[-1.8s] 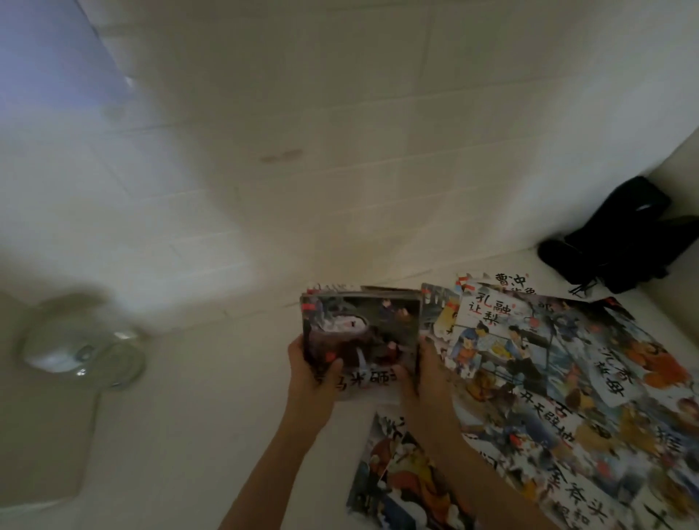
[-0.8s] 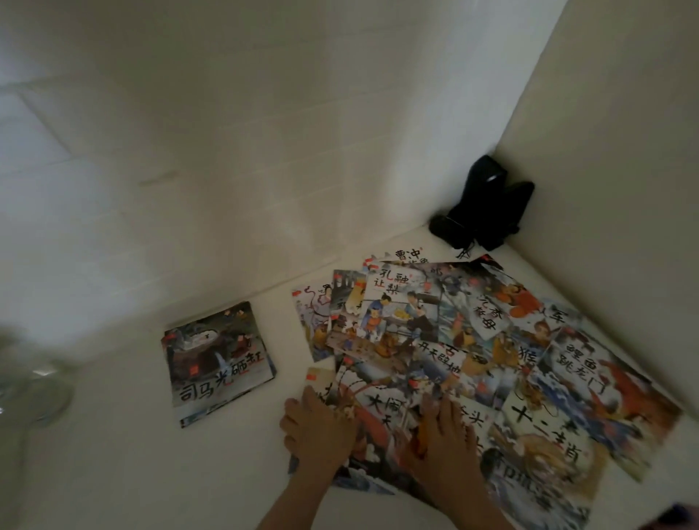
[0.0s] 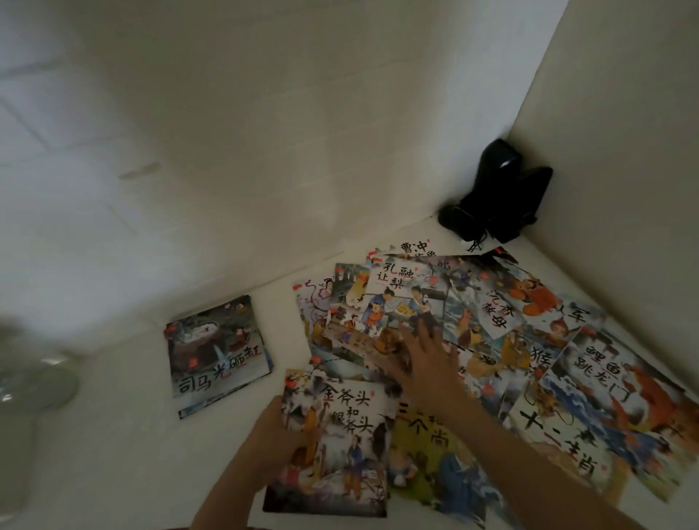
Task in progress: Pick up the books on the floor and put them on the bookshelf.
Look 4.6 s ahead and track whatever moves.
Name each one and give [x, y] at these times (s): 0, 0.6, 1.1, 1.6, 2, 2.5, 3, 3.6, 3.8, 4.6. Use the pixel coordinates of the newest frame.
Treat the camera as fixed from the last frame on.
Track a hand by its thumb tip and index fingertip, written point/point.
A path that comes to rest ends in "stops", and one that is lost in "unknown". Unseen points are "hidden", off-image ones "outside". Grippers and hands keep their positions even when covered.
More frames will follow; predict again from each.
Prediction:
stack of picture books with white golden-axe cover: [333, 439] [333, 334] [364, 337] [358, 341] [314, 316] [342, 300] [350, 288] [347, 294] [344, 288] [311, 299]
left hand: [324, 429]/[311, 406] [320, 326]/[311, 314] [346, 315]/[305, 309] [342, 319]/[314, 304] [286, 316]/[264, 282] [318, 299]/[295, 267] [314, 308]/[299, 275] [333, 303]/[307, 281] [306, 269]/[306, 264] [267, 314]/[264, 299]
right hand: [384, 356]/[398, 321] [417, 330]/[417, 311] [399, 343]/[408, 331] [405, 308]/[412, 304] [341, 312]/[368, 267] [361, 307]/[374, 295] [365, 301]/[376, 277] [335, 304]/[374, 283] [346, 282]/[372, 260] [342, 295]/[342, 278]

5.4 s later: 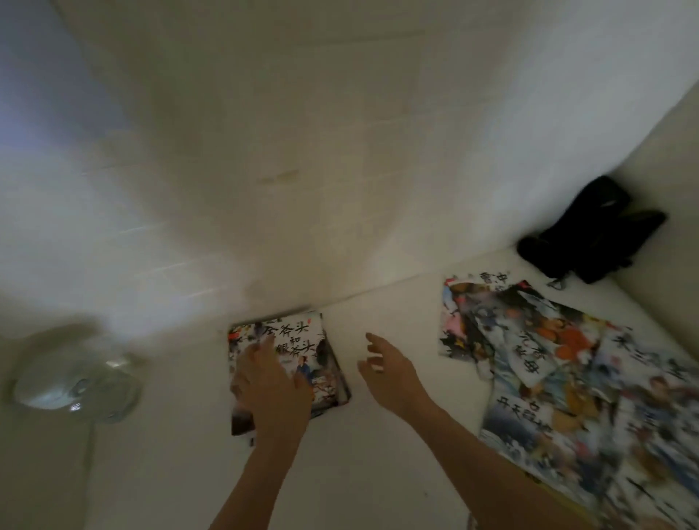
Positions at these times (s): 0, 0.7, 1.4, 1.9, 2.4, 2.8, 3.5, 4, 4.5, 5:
bunch of picture books with orange-robed boy cover: [541, 341] [520, 337] [475, 310] [451, 363] [478, 383] [500, 369] [429, 350] [427, 315] [407, 299] [408, 296]
picture book with giant and waves cover: [546, 432] [546, 432] [546, 432] [546, 432] [546, 432] [546, 432] [548, 424] [463, 382] [433, 358] [429, 356]
left hand: [297, 378]/[272, 345] [510, 323]/[453, 306] [473, 307]/[460, 292] [434, 360]/[410, 340] [468, 392]/[438, 404] [472, 358]/[437, 347] [424, 343]/[398, 319] [449, 357]/[418, 329] [411, 334]/[370, 313] [417, 344]/[397, 323]
right hand: [360, 360]/[368, 333] [588, 364]/[618, 334] [560, 334]/[558, 324] [540, 374]/[542, 360] [540, 360]/[543, 344] [549, 368]/[546, 340] [568, 397]/[567, 385] [494, 346]/[490, 335] [457, 330]/[469, 316] [455, 331]/[461, 324]

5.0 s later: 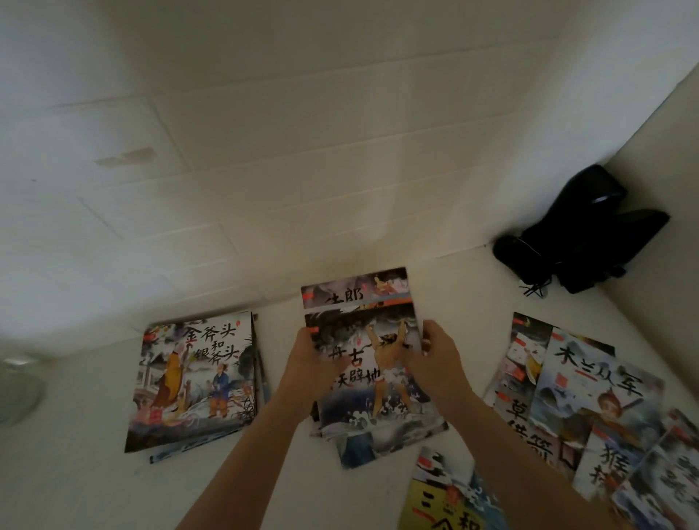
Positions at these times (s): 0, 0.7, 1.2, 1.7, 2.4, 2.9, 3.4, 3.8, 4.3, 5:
bunch of picture books with orange-robed boy cover: [356, 299] [411, 326] [406, 328] hidden hidden hidden hidden hidden hidden hidden
picture book with giant and waves cover: [369, 369] [405, 367] [405, 356] [224, 372] [187, 369] stops
bunch of picture books with red carp cover: [664, 475] [664, 475] [664, 475] [664, 475] [664, 475] [651, 495] [587, 461] [562, 419] [519, 368] [465, 336]
picture book with orange zodiac dragon cover: outside outside outside outside outside outside outside outside outside [479, 457]
left hand: [350, 358]/[333, 331] [380, 342]/[358, 322] [375, 332]/[361, 331] [161, 390]/[157, 369] [451, 411]/[442, 374] [569, 414]/[508, 363] [571, 424]/[517, 391] [546, 419]/[533, 388] [501, 380]/[503, 350] [457, 354]/[444, 321]
right hand: [395, 344]/[403, 337] [453, 352]/[442, 337] [440, 347]/[429, 349] [248, 375]/[263, 389] [538, 409]/[540, 405] [650, 508]/[694, 480] [683, 513]/outside [623, 469]/[658, 452] [551, 405]/[563, 418] [528, 471]/[532, 459]

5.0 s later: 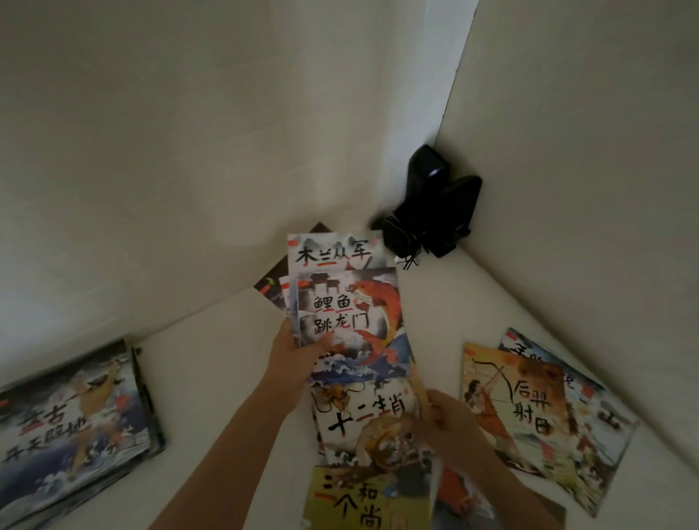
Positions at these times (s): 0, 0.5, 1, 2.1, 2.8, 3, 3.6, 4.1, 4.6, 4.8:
bunch of picture books with red carp cover: [349, 317] [329, 326] [394, 264] [383, 313] [388, 299] [394, 301] hidden hidden hidden hidden
picture book with orange zodiac dragon cover: [366, 421] [397, 355] [384, 337] [378, 338] [383, 333] [389, 334] [177, 393] [102, 415] [82, 414] [82, 414]
picture book with yellow-green monks cover: [366, 499] [366, 499] [366, 499] [366, 499] [366, 499] [366, 499] [366, 499] [366, 499] [380, 526] [373, 517]
stack of picture books with grey sea-wave cover: [464, 500] [464, 500] [464, 500] [464, 500] [464, 500] [464, 500] [464, 500] [464, 500] outside outside
left hand: [333, 335]/[322, 307] [333, 347]/[325, 331] [362, 327]/[355, 294] [346, 349]/[341, 311] [334, 280]/[345, 297] [344, 279]/[350, 295] [71, 409]/[85, 396] [89, 427]/[66, 402] [376, 513]/[324, 457] [356, 479]/[333, 451]
right hand: [410, 419]/[411, 409] [428, 370]/[430, 369] [398, 342]/[416, 313] [401, 349]/[410, 335] [437, 313]/[410, 323] [422, 317]/[411, 319] [186, 393]/[185, 377] [189, 396]/[199, 365] outside/[475, 483] outside/[460, 475]

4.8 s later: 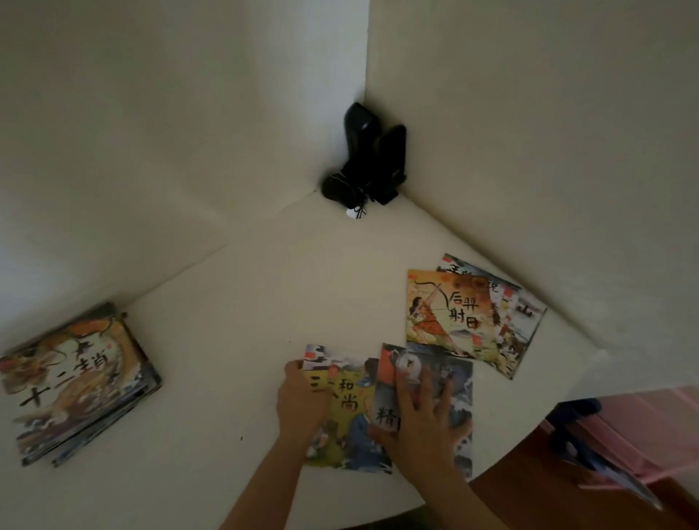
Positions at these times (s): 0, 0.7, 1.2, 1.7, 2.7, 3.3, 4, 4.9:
picture book with yellow-green monks cover: [344, 410] [299, 276] hidden hidden hidden hidden hidden hidden
stack of picture books with grey sea-wave cover: [426, 407] [338, 318] [429, 319] [440, 324] [411, 289] [70, 378] [82, 372] [102, 344]
picture books with orange archer cover: [459, 315] [453, 314] [477, 311] [442, 274] hidden hidden hidden hidden
left hand: [325, 382]/[306, 365] [332, 296]/[321, 283] [409, 310]/[376, 287] [426, 317]/[399, 297] [393, 287]/[375, 283] [38, 411]/[29, 400] [66, 387]/[50, 404] [91, 390]/[45, 358]
right hand: [363, 422]/[406, 363] [480, 322]/[521, 308] [487, 304]/[522, 289] [463, 314]/[481, 302] [437, 267]/[430, 269] [109, 354]/[133, 345] [93, 372]/[132, 358] [120, 367]/[133, 305]

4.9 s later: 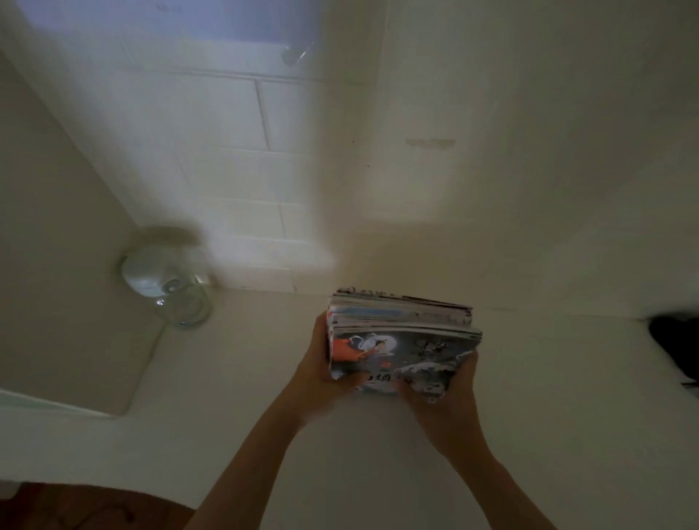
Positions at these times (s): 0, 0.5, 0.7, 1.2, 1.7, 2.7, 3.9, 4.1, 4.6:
stack of picture books with grey sea-wave cover: [400, 348] [402, 360] [402, 363] [403, 365] [404, 370] [406, 355] hidden hidden hidden
left hand: [363, 378]/[349, 320] [355, 317]/[354, 327] [359, 313]/[360, 317] [364, 323]/[345, 298] [392, 394]/[350, 340] [365, 390]/[345, 332] unknown
right hand: [396, 378]/[442, 331] [464, 341]/[436, 334] [459, 309]/[435, 311] [458, 324]/[442, 345] [480, 361]/[444, 337] [413, 395]/[439, 362] unknown

